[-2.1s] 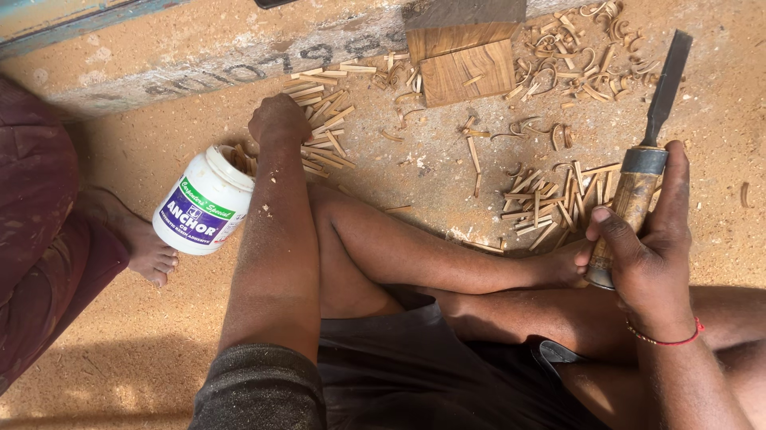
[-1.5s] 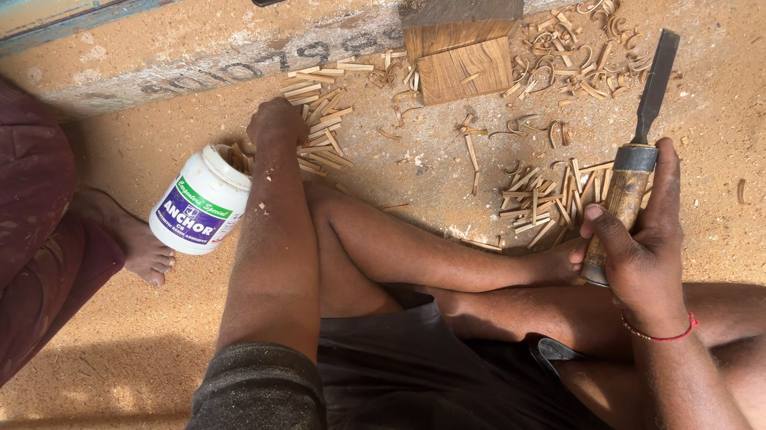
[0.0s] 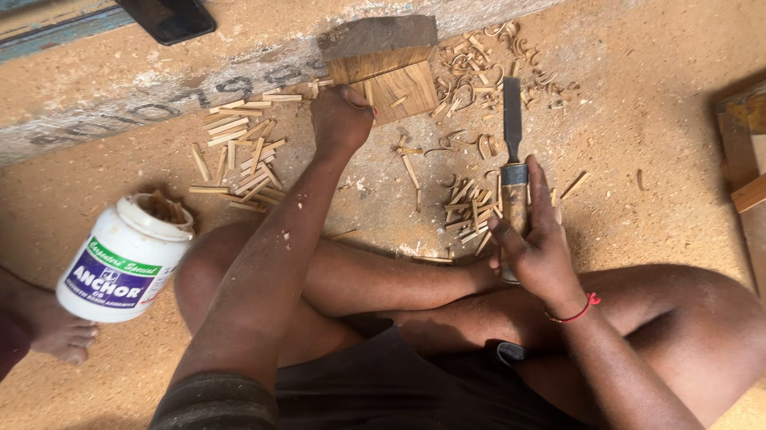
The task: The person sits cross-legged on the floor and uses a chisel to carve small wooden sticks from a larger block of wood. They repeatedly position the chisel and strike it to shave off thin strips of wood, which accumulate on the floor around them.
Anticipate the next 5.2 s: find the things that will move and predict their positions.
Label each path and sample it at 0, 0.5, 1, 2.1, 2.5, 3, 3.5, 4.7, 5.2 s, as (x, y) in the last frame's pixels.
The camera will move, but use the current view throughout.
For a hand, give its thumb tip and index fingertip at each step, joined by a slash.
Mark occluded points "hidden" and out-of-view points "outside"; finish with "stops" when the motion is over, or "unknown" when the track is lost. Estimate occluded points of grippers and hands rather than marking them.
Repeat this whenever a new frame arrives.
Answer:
chisel with wooden handle: (515, 176) (453, 188) (412, 187) (428, 150) (410, 179) (397, 145) (411, 177) (409, 176) (400, 154)
left hand: (373, 109)/(365, 107) (384, 97)/(369, 102) (375, 144)/(386, 135) (415, 192)/(428, 136) (398, 210)/(405, 148) (385, 187)/(393, 107) (403, 201)/(408, 139) (398, 215)/(405, 145) (386, 191)/(395, 122)
right hand: (492, 223)/(535, 157) (448, 235)/(470, 172) (412, 227)/(422, 170) (413, 189)/(434, 128) (415, 223)/(419, 174) (394, 190)/(414, 129) (419, 222)/(432, 166) (412, 221)/(429, 160) (389, 202)/(420, 142)

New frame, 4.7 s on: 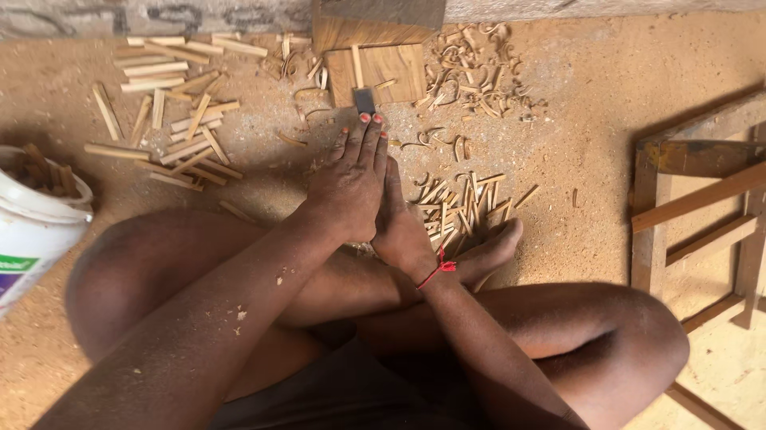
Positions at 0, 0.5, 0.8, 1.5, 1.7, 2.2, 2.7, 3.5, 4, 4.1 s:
chisel with wooden handle: (376, 167) (367, 141) (366, 131) (429, 111) (474, 123) (383, 173) (367, 169) (456, 120) (525, 172) (533, 169)
small wooden stick: (357, 67) (357, 67) (357, 67) (357, 67) (355, 60) (352, 71) (348, 67) (345, 62) (389, 100) (422, 129)
left hand: (360, 209)/(377, 134) (349, 181)/(368, 105) (355, 175)/(373, 96) (334, 87)/(321, 73) (358, 70)/(337, 67) (348, 63)/(337, 68) (350, 190)/(361, 125) (342, 89)/(325, 58) (402, 98)/(405, 86) (427, 136)/(437, 123)
right hand: (371, 216)/(399, 153) (347, 191)/(389, 130) (349, 183)/(385, 121) (400, 141)/(430, 98) (448, 166)/(481, 104) (379, 217)/(396, 156) (362, 210)/(381, 153) (430, 163)/(477, 98) (493, 216)/(544, 151) (500, 212)/(554, 148)

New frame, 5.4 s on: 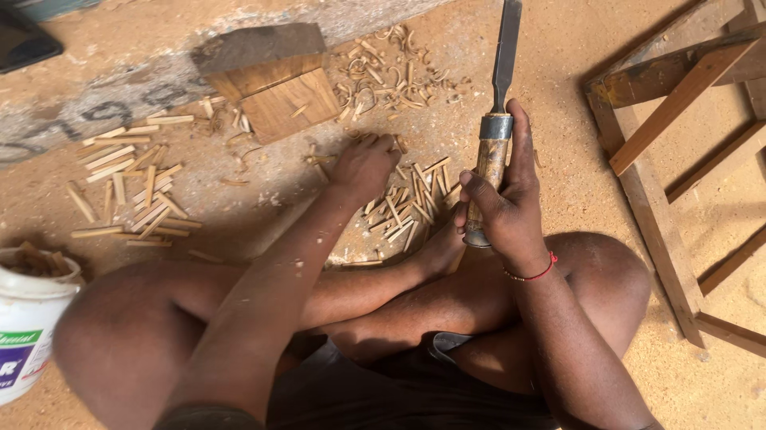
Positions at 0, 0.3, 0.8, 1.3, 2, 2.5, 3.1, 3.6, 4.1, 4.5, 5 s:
chisel with wooden handle: (496, 128) (512, 121) (493, 125) (457, 138) (440, 142) (438, 144) (433, 146) (418, 153) (424, 153) (367, 183) (328, 192)
small wooden stick: hidden hidden hidden hidden hidden hidden hidden (265, 107) (277, 103) stops
left hand: (378, 168)/(393, 160) (381, 189)/(386, 177) (273, 183)/(274, 190) (58, 187)/(53, 191) (158, 198)/(156, 198) (95, 189)/(97, 180) (144, 214)/(140, 216) (265, 124)/(259, 116) (283, 125)/(282, 123) (293, 100)/(278, 103) (295, 102)/(273, 111)
right hand: (467, 179)/(518, 100) (483, 179)/(539, 103) (471, 183)/(509, 105) (444, 190)/(470, 117) (429, 196)/(453, 118) (424, 197)/(450, 122) (422, 197)/(445, 122) (412, 208)/(433, 132) (418, 209)/(440, 134) (373, 232)/(379, 167) (334, 235)/(344, 182)

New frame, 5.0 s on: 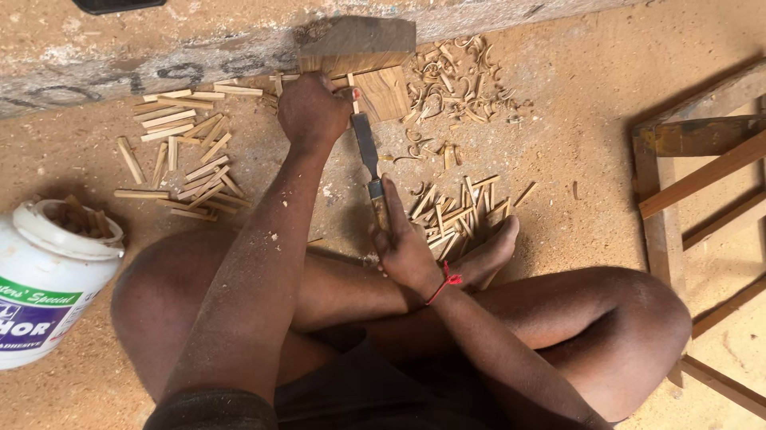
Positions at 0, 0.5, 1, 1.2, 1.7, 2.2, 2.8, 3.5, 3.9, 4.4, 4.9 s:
chisel with wooden handle: (376, 190) (374, 189) (365, 172) (361, 149) (445, 123) (435, 165) (379, 182) (382, 144) (538, 152) (604, 158) (553, 163)
left hand: (357, 93)/(332, 98) (363, 182)/(374, 142) (343, 207)/(362, 135) (338, 187)/(357, 110) (333, 110)/(326, 100) (370, 102)/(343, 101) (355, 205)/(377, 151) (368, 161)/(380, 101) (357, 106)/(330, 75) (405, 198)/(401, 161) (144, 138)/(143, 135)
right hand: (375, 233)/(392, 182) (375, 234)/(393, 176) (364, 217)/(388, 166) (353, 200)/(377, 137) (425, 169)/(468, 111) (425, 213)/(452, 153) (378, 224)/(397, 170) (374, 180)/(402, 124) (511, 208)/(560, 135) (553, 194)/(626, 142) (513, 210)/(575, 150)

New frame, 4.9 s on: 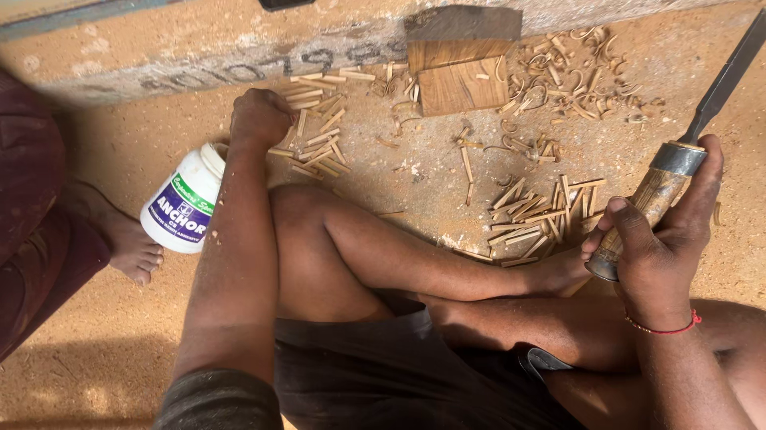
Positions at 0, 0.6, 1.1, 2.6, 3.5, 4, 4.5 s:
chisel with wooden handle: (677, 159) (666, 160) (666, 161) (467, 177) (454, 138) (550, 128) (485, 172)
left hand: (289, 115)/(290, 112) (312, 132)/(308, 126) (312, 144)/(311, 134) (460, 87)/(445, 91) (440, 173)/(462, 95) (449, 92)/(434, 89) (461, 82)/(445, 80)
right hand: (617, 209)/(712, 145) (609, 211)/(698, 147) (610, 212)/(700, 142) (462, 221)/(483, 169) (444, 175)/(475, 123) (520, 171)/(573, 120) (473, 215)/(504, 161)

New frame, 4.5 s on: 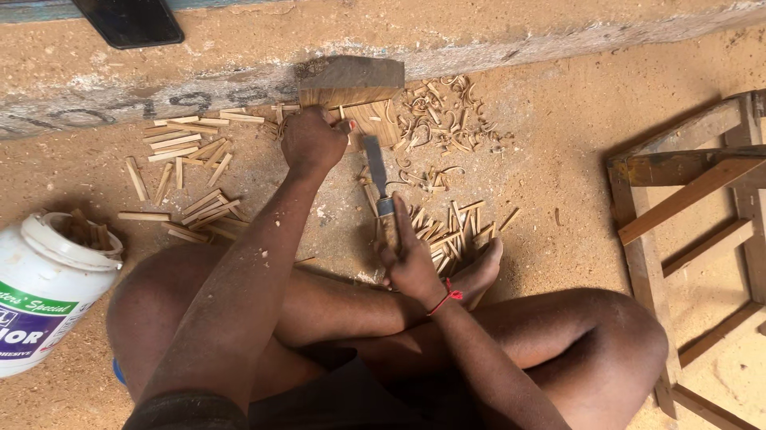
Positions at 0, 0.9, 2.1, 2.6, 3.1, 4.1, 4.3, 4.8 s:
chisel with wooden handle: (385, 207) (384, 171) (439, 173) (464, 196) (491, 222) (459, 220) (459, 220) (467, 218)
left hand: (349, 122)/(333, 120) (366, 207)/(382, 154) (307, 151)/(315, 125) unknown
right hand: (381, 248)/(400, 194) (370, 229)/(391, 169) (418, 233)/(445, 183) (448, 263)/(492, 220) (471, 272)/(503, 222) (447, 269)/(472, 204) (448, 268)/(472, 203) (453, 263)/(482, 203)

